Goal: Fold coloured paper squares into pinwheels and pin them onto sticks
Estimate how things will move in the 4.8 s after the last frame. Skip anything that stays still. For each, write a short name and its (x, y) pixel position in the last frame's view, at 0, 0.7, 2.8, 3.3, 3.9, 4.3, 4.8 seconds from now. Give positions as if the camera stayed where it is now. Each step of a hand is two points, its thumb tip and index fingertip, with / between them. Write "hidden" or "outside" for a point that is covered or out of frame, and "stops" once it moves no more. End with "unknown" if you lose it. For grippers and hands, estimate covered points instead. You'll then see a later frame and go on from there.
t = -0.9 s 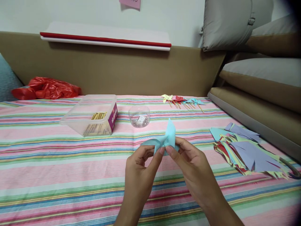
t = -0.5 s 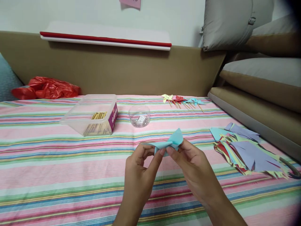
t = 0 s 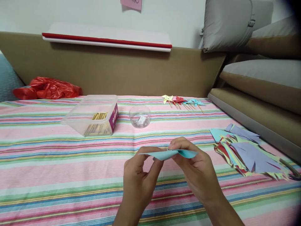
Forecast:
light blue paper pinwheel: (168, 154) (166, 165) (159, 135) (188, 134) (163, 146) (164, 154) (163, 156)
wooden stick: hidden hidden (98, 97) (154, 135) (159, 144) (162, 149) (161, 155)
left hand: (161, 157)/(165, 153) (154, 159)/(164, 159) (104, 104)/(97, 107) (159, 149)/(157, 161) (150, 159)/(154, 158) (157, 155)/(161, 159) (164, 158)/(162, 155)
right hand: (171, 151)/(172, 151) (174, 156)/(167, 158) (160, 134)/(158, 140) (189, 132)/(182, 130) (167, 143)/(168, 144) (169, 147)/(169, 147) (166, 150)/(167, 149)

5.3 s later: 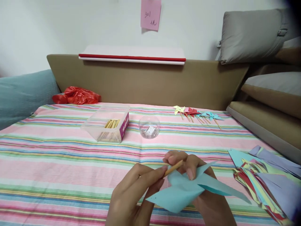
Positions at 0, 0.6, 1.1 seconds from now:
light blue paper pinwheel: (188, 187) (196, 192) (191, 188)
wooden stick: (166, 173) (175, 183) (173, 181)
left hand: (157, 182)/(171, 170) (162, 191)/(178, 179) (164, 190)/(177, 179)
right hand: (194, 176)/(193, 180) (202, 176)/(195, 189) (197, 170)/(191, 180)

